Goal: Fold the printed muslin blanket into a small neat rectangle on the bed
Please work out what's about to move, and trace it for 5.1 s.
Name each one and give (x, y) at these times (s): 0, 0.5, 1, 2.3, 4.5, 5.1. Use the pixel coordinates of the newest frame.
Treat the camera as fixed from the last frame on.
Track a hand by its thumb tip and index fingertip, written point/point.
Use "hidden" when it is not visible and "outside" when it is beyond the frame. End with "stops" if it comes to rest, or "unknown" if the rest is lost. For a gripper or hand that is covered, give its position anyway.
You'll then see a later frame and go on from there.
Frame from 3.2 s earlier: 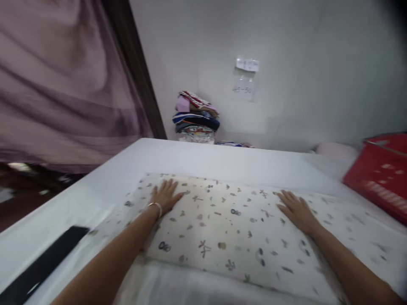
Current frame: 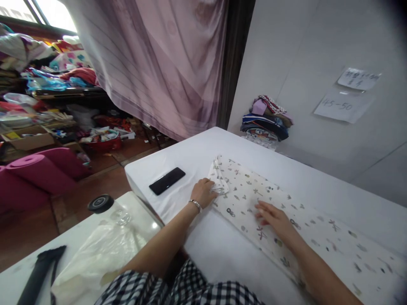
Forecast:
white printed muslin blanket: (299, 222) (280, 210) (263, 197) (262, 197) (278, 224) (254, 212)
left hand: (216, 193)/(215, 184) (205, 182)/(204, 184) (195, 177)/(194, 179) (190, 173)/(190, 178) (186, 171)/(181, 174) (186, 171)/(182, 173)
right hand: (260, 208)/(257, 202) (214, 179)/(215, 183) (198, 177)/(197, 174) (190, 180)/(189, 179) (258, 188)/(259, 178) (224, 172)/(226, 164)

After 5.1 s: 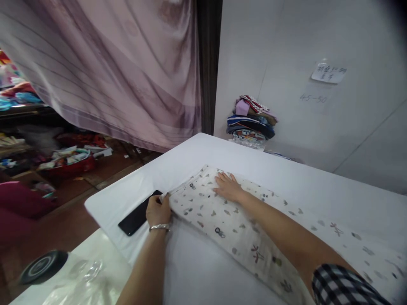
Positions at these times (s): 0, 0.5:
right hand: (214, 188)/(216, 177) (202, 180)/(206, 171)

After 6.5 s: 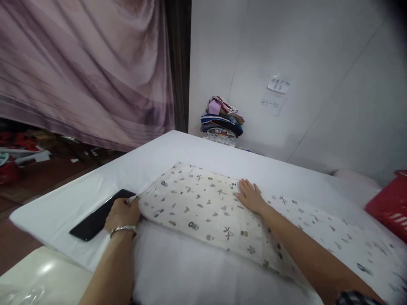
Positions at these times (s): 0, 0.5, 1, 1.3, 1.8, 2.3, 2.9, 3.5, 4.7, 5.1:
white printed muslin blanket: (245, 216) (233, 209) (222, 206) (220, 206) (236, 201) (288, 240) (297, 233) (302, 237) (287, 232) (288, 232)
left hand: (139, 197)/(130, 202) (136, 198)/(130, 203) (134, 199)/(131, 204) (134, 200)/(131, 205) (137, 197)/(133, 200) (204, 176)/(203, 173) (280, 246)/(284, 240) (243, 248)/(250, 232) (200, 220)/(206, 209) (199, 226)/(209, 210)
right hand: (235, 193)/(238, 182) (210, 185)/(213, 174) (193, 180)/(197, 170) (184, 178)/(190, 169) (177, 184)/(178, 178) (224, 182)/(214, 185) (277, 222)/(274, 225) (275, 230)/(270, 221) (261, 232)/(260, 225) (263, 213)/(261, 211)

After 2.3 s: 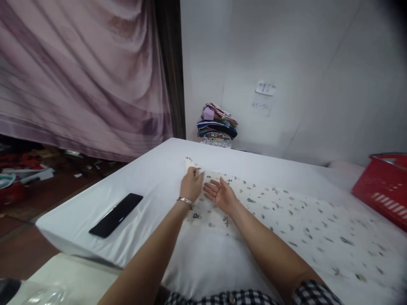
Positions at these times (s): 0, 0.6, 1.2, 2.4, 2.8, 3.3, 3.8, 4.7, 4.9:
white printed muslin blanket: (270, 213) (286, 215) (289, 217) (277, 215) (277, 215) (275, 215) (272, 214) stops
left hand: (202, 173)/(200, 171) (273, 228)/(276, 223) (240, 232)/(245, 218) (201, 213)/(206, 204) (201, 218)/(209, 204) (195, 223)/(208, 211) (194, 224)/(207, 211) (219, 220)/(218, 204) (223, 225)/(223, 206)
right hand: (220, 178)/(212, 181) (269, 208)/(267, 211) (267, 215)/(263, 209) (256, 218)/(255, 213) (256, 203)/(256, 201) (257, 199)/(263, 191) (258, 182)/(260, 176) (229, 198)/(229, 186) (227, 204)/(227, 192)

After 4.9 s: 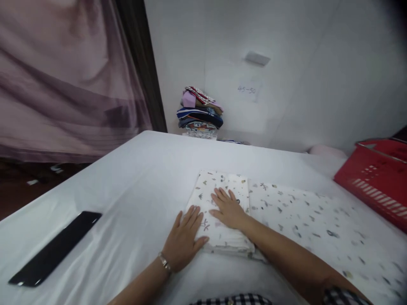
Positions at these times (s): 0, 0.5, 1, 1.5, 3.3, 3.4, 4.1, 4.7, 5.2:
white printed muslin blanket: (261, 215) (261, 215) (260, 216) (233, 205) (217, 204) (219, 205) (216, 209) (196, 202) (199, 201)
left hand: (205, 239)/(205, 216) (192, 217)/(194, 203) (202, 192)/(195, 194) (181, 180)/(177, 180) (261, 280)/(262, 247) (260, 280)/(262, 247) (270, 274)/(265, 235) (215, 229)/(226, 225) (214, 226)/(221, 223)
right hand: (210, 212)/(211, 195) (226, 228)/(224, 204) (253, 186)/(256, 176) (233, 178)/(235, 180) (307, 207)/(309, 210) (307, 209)/(306, 206) (280, 176)/(285, 158) (213, 183)/(213, 176) (242, 181)/(244, 178)

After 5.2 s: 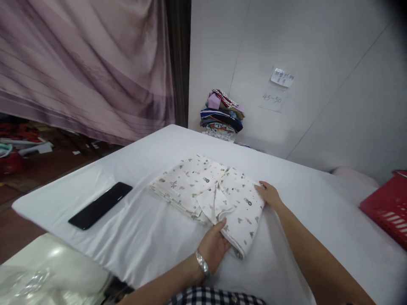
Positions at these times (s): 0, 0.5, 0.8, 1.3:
white printed muslin blanket: (213, 195) (231, 197) (235, 197) (237, 196)
left hand: (225, 219)/(232, 219) (265, 246)/(274, 263) (255, 242)/(255, 246) (227, 216)/(228, 214)
right hand: (256, 186)/(258, 183) (280, 187)/(280, 182) (274, 203)/(270, 200) (245, 230)/(238, 213)

